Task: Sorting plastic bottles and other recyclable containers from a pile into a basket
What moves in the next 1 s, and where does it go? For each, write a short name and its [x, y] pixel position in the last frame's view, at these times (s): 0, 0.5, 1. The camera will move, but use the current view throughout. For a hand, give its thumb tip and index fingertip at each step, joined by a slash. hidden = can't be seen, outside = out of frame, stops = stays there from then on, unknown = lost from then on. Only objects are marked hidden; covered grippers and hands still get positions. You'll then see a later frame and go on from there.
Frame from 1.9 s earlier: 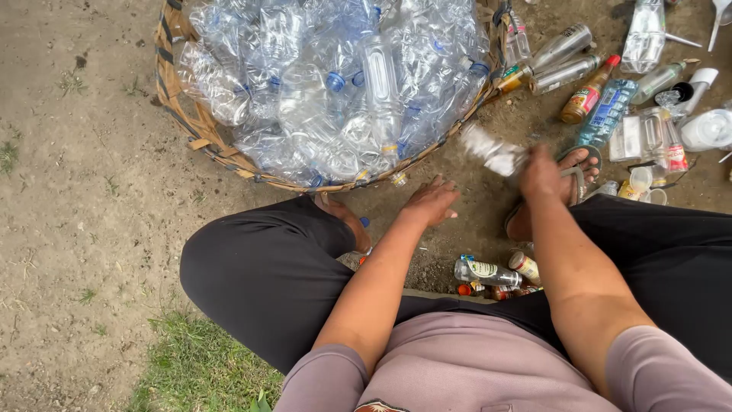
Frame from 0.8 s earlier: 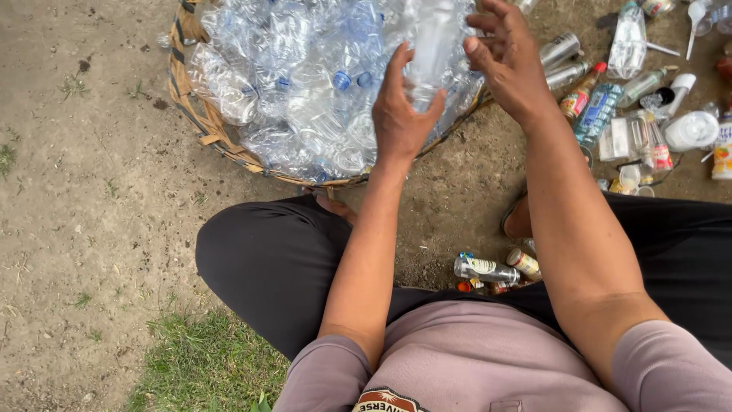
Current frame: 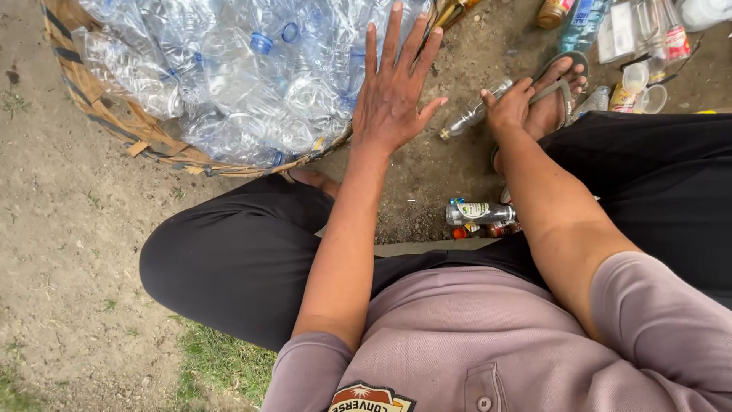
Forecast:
clear ribbed bottle with yellow neck ring: [476, 111] [464, 139] [464, 139]
left hand: [442, 96]/[439, 28] [456, 95]/[456, 28] [446, 124]/[455, 96]
right hand: [485, 91]/[522, 81] [503, 103]/[503, 77] [515, 45]/[525, 9]

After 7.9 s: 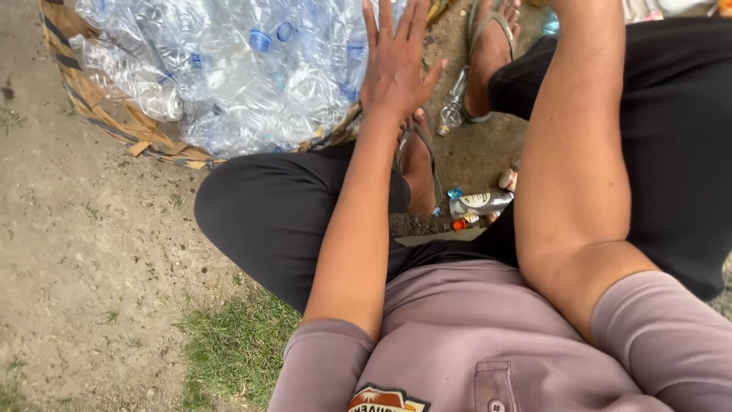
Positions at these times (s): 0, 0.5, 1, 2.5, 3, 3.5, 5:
clear ribbed bottle with yellow neck ring: [454, 101] [454, 101] [454, 101] outside hidden hidden hidden
left hand: [440, 57]/outside [435, 63]/[418, 9] [426, 80]/[403, 29] [420, 105]/[390, 47] [402, 106]/[388, 64] [403, 131]/[390, 84] [417, 130]/[400, 68]

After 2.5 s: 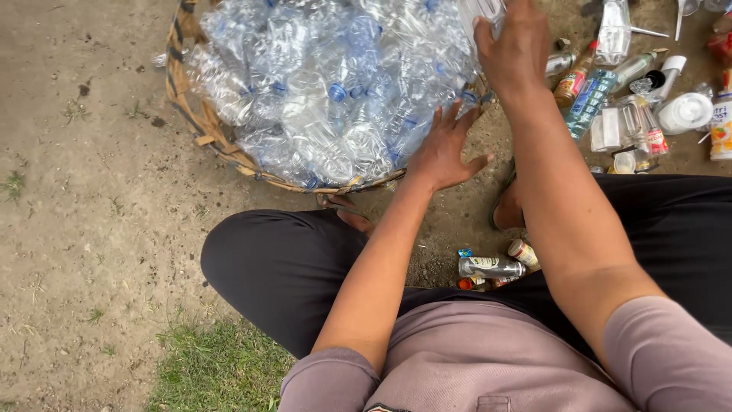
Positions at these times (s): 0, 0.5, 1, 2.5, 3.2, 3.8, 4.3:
clear smooth bottle with yellow neck ring: hidden hidden hidden [727, 91] [531, 130] [510, 180] [463, 191]
left hand: [488, 158]/[475, 108] [476, 153]/[474, 118] [476, 171]/[479, 130] [488, 174]/[493, 119] [496, 175]/[478, 132] [488, 207]/[478, 188] [444, 227]/[454, 200]

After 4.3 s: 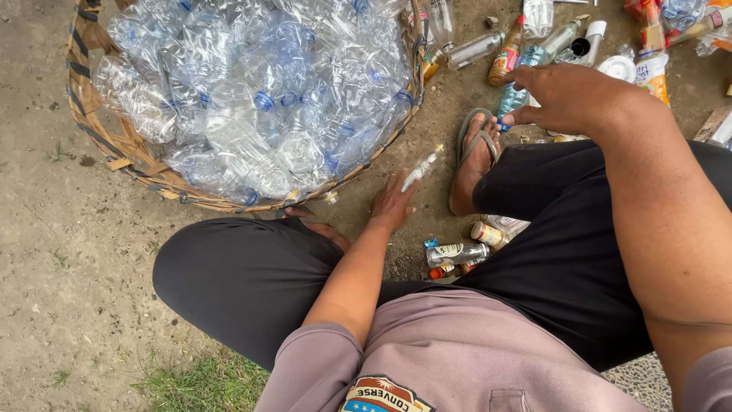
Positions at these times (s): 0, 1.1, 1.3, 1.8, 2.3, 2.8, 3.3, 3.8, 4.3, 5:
clear smooth bottle with yellow neck ring: [421, 169] [426, 179] [426, 179] [426, 179] [426, 179] [426, 151] [426, 133] hidden hidden [426, 163]
left hand: [410, 209]/[415, 180] [400, 225]/[407, 187] [400, 226]/[407, 188] [398, 227]/[404, 191] [397, 227]/[402, 189] [436, 177]/[430, 145] [421, 165]/[420, 131] [420, 146]/[415, 135] [411, 156]/[411, 134] [410, 194]/[422, 162]
right hand: [520, 120]/[512, 78] [500, 123]/[496, 78] [495, 123]/[494, 78] [493, 123]/[491, 76] [459, 111]/[431, 17] [414, 99]/[378, 33] [408, 97]/[382, 12] [421, 79]/[390, 6] [427, 86]/[391, 20] [427, 106]/[394, 55]

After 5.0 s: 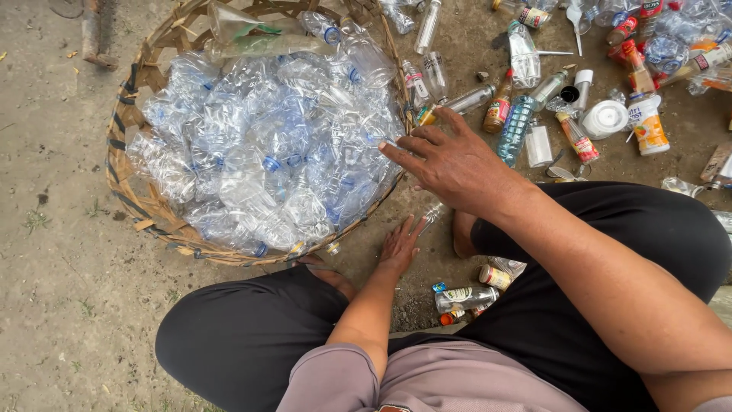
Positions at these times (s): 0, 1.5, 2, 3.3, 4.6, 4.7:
clear smooth bottle with yellow neck ring: [428, 219] [428, 210] [425, 213] [412, 223] stops
left hand: [414, 250]/[424, 218] [414, 258]/[420, 231] [410, 262]/[420, 233] [403, 253]/[411, 233] [413, 247]/[403, 232] [410, 247]/[403, 234]
right hand: [419, 185]/[386, 144] [516, 71]/[535, 18] [515, 139]/[509, 83] [429, 165]/[410, 128] [444, 164]/[434, 125] [450, 163]/[442, 125]

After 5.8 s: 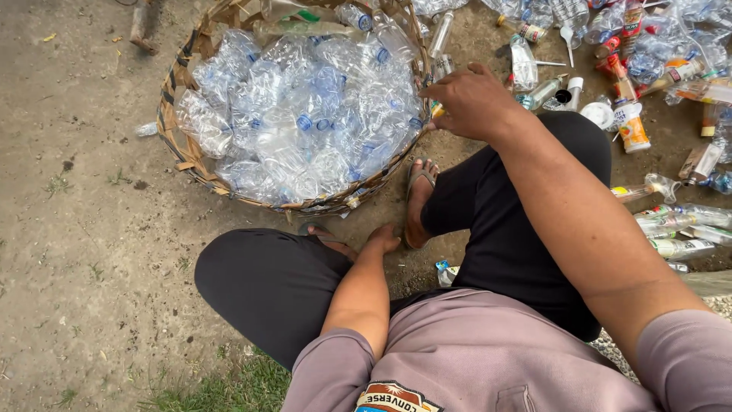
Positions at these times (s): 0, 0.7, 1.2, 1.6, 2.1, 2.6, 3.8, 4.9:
left hand: [398, 243]/[393, 230] [401, 236]/[397, 224] [404, 236]/[402, 223] [404, 227]/[397, 217] [399, 233]/[395, 221] [396, 239]/[391, 234] [401, 232]/[391, 224] [399, 239]/[391, 230]
right hand: [435, 127]/[423, 94] [435, 117]/[417, 69] [430, 126]/[414, 75] [422, 122]/[405, 71] [416, 134]/[399, 87] [410, 147]/[394, 103] [407, 165]/[400, 128] [398, 88]/[408, 25]

